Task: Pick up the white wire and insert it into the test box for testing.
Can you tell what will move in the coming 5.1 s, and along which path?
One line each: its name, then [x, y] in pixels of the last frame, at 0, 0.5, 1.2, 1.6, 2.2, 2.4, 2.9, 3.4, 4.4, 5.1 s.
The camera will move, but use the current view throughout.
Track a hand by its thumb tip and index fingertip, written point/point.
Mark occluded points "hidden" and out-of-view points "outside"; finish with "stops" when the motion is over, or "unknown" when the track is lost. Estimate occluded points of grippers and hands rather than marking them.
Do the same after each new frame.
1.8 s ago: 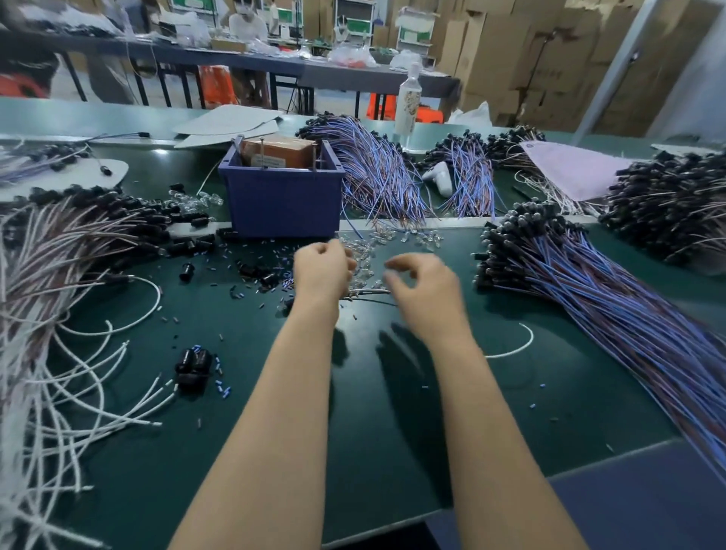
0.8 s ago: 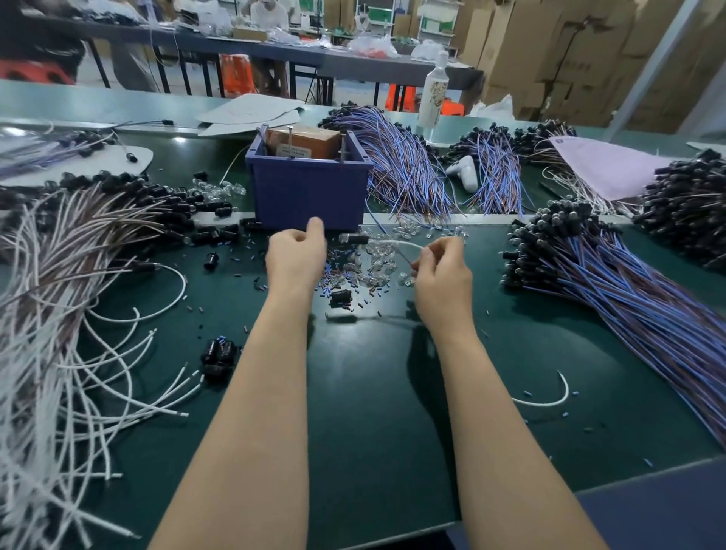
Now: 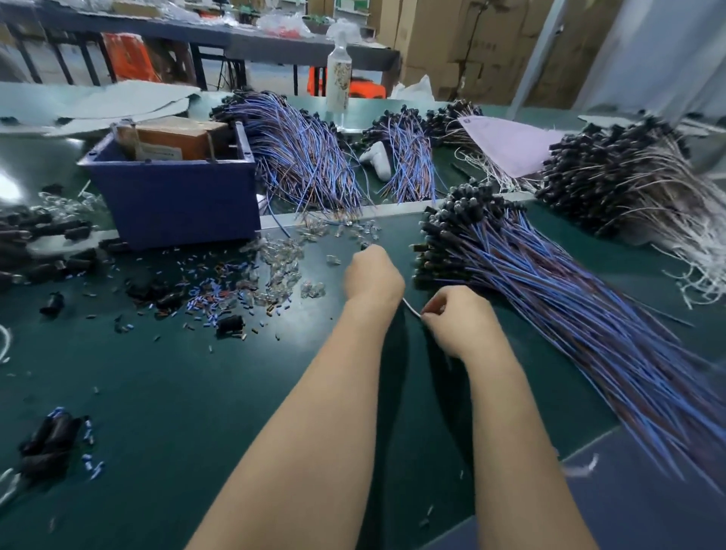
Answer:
white wire with black socket: [415, 312] [405, 300] [429, 311] [429, 311] [429, 311] [429, 311] [429, 311] [398, 275] [485, 304] [485, 304]
bundle of blue and brown wires: [544, 289] [544, 289] [550, 266] [541, 262] [539, 259] [550, 252] [559, 234] [474, 234] stops
left hand: [386, 270]/[379, 271] [377, 256]/[368, 264] [536, 236]/[526, 253] [536, 236]/[543, 245] [516, 234]/[526, 239] [532, 228]/[546, 229] [557, 230]/[566, 228] [376, 209]/[386, 202] [241, 214]/[247, 204] outside
right hand: [427, 311]/[420, 309] [413, 282]/[413, 285] [551, 236]/[552, 234] [526, 222]/[539, 246] [512, 220]/[525, 249] [531, 217]/[546, 239] [576, 203]/[562, 207] [403, 274]/[404, 273] [259, 245]/[260, 247] outside

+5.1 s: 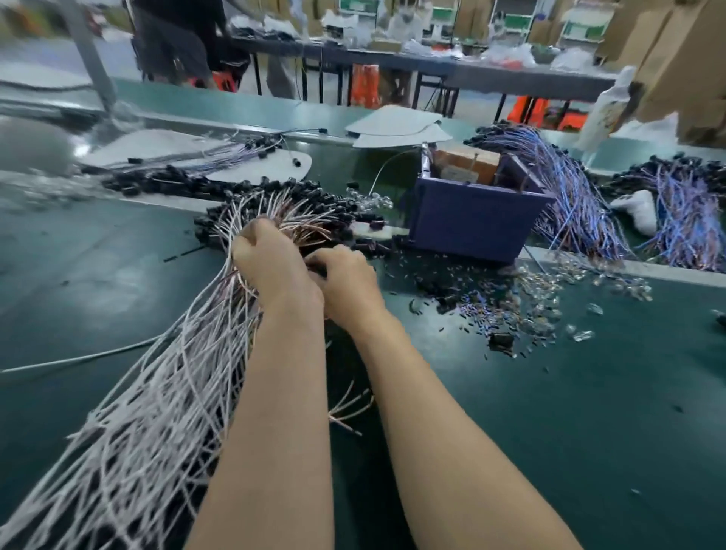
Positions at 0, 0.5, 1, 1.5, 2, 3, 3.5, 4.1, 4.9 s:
white wire with black socket: hidden [496, 253] [502, 275] [495, 281] [525, 263] [511, 275] [536, 263] [573, 266] [591, 298]
left hand: [268, 227]/[274, 221] [453, 233]/[473, 242] [475, 262]/[505, 273] [383, 251]/[422, 251] [416, 245]/[404, 228] [503, 275]/[511, 283] [448, 255]/[440, 241] [467, 258]/[490, 271] [523, 324]/[506, 334]
right hand: [309, 266]/[304, 257] [565, 272]/[553, 285] [507, 273]/[494, 276] [530, 285]/[521, 291] [553, 277]/[539, 287] [510, 284]/[521, 278] [533, 273]/[527, 278] [579, 247]/[564, 255] [634, 268]/[633, 260]

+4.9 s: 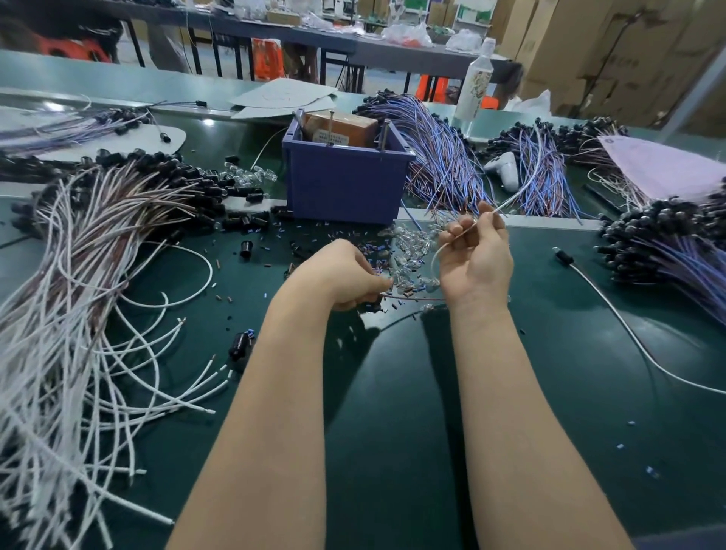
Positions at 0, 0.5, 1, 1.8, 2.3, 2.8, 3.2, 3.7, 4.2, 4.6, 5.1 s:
white wire with black socket: [445, 246] [465, 239] [428, 269] [401, 318] [383, 348] [378, 321] [387, 309] [372, 312] [372, 307] stops
left hand: [391, 279]/[377, 290] [415, 231]/[432, 231] [264, 214]/[273, 210] [349, 218]/[357, 213] [345, 213]/[358, 211] [350, 187]/[346, 179] [350, 214]/[364, 228] [325, 197]/[344, 203] stops
right hand: [478, 215]/[475, 206] [503, 206]/[504, 201] [456, 240]/[443, 233] [377, 271]/[370, 287] [386, 198]/[376, 197] [353, 182]/[350, 185] [392, 174]/[379, 189] [376, 199]/[378, 181] [380, 197]/[374, 189] [378, 196]/[370, 194] [377, 193]/[372, 186]

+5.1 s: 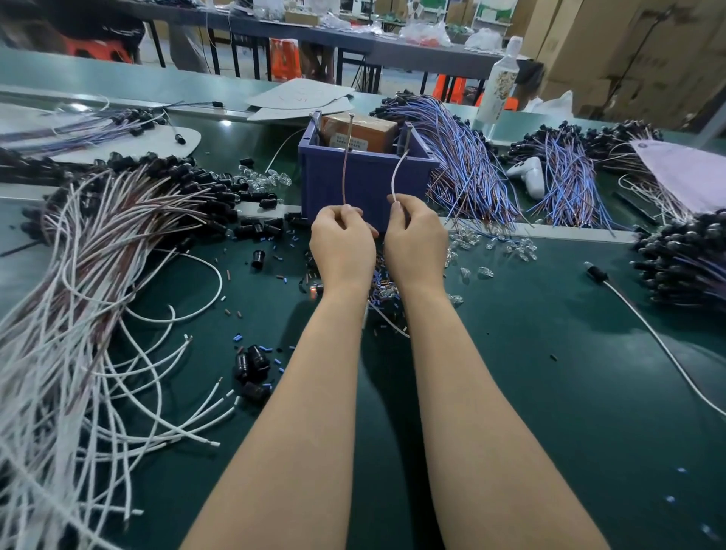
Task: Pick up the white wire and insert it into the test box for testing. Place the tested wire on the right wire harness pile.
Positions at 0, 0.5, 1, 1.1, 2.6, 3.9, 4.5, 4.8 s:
white wire with black socket: [392, 324] [393, 324] [454, 282] [477, 275] [707, 359] [715, 384] stops
white wire with black socket: hidden hidden hidden hidden hidden hidden [239, 220] [430, 225]
left hand: [344, 208]/[361, 212] [347, 209]/[365, 213] [453, 189]/[438, 194] [441, 182]/[407, 216] [644, 309]/[624, 319] [88, 194]/[94, 182] [330, 140]/[338, 197] [412, 211]/[416, 228]
right hand: [398, 202]/[392, 194] [399, 201]/[392, 195] [477, 186]/[451, 189] [517, 189]/[487, 186] [708, 354]/[689, 365] [166, 266]/[169, 255] [359, 158]/[350, 148] [476, 219]/[478, 214]

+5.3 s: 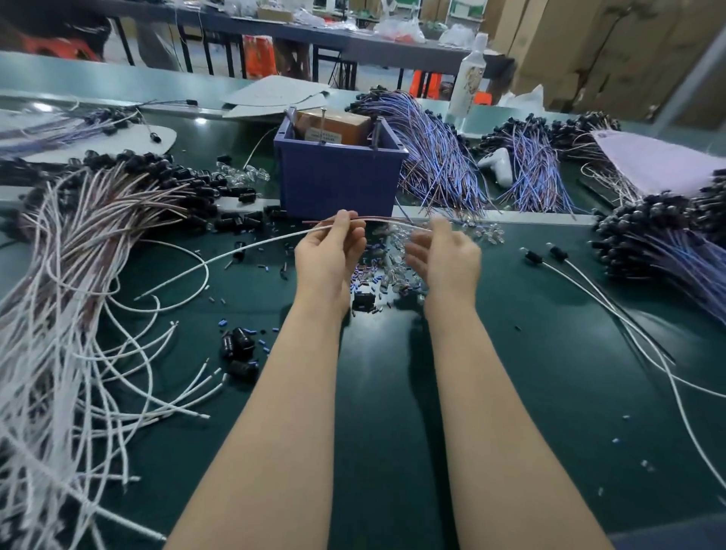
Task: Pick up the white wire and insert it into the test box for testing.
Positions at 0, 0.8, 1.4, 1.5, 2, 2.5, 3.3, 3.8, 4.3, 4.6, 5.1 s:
white wire with black socket: [388, 222] [394, 224] [401, 235] [401, 235] [408, 218] [410, 216] [380, 194] [407, 298] [364, 316] stops
left hand: [348, 212]/[358, 215] [361, 215]/[378, 223] [266, 222]/[294, 222] [258, 225]/[287, 223] [289, 208]/[251, 188] [388, 201]/[395, 214] [293, 162]/[327, 161] [305, 179]/[326, 179] [316, 186]/[333, 188] stops
right hand: [432, 218]/[421, 233] [430, 215]/[423, 222] [486, 233]/[476, 235] [490, 235]/[480, 237] [485, 232]/[483, 234] [446, 223]/[435, 228] [420, 219]/[406, 231] [450, 197]/[439, 196] [395, 197]/[392, 183] [391, 194]/[386, 182] [391, 195]/[384, 183]

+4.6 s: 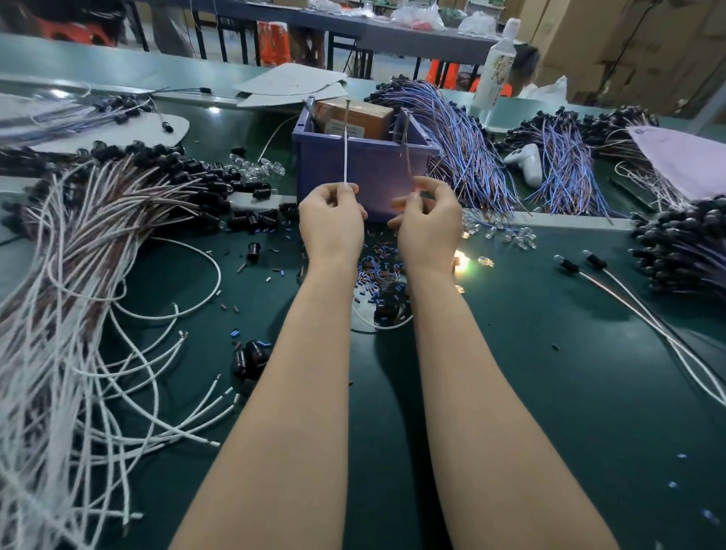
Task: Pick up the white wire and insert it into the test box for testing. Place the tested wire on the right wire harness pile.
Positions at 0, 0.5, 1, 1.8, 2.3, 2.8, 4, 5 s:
white wire with black socket: [386, 328] [386, 327] [386, 325] [415, 264] [688, 255] outside outside [658, 309]
left hand: [340, 186]/[358, 188] [337, 186]/[355, 188] [336, 187]/[354, 187] [393, 94]/[414, 94] [598, 62]/[634, 62] outside [619, 277]/[609, 283] [234, 164]/[237, 155]
right hand: [419, 195]/[413, 181] [419, 196]/[411, 182] [419, 194]/[413, 182] [407, 162]/[391, 178] [471, 269]/[471, 264] [675, 276]/[670, 295] [637, 301]/[622, 303] [248, 241]/[245, 252]

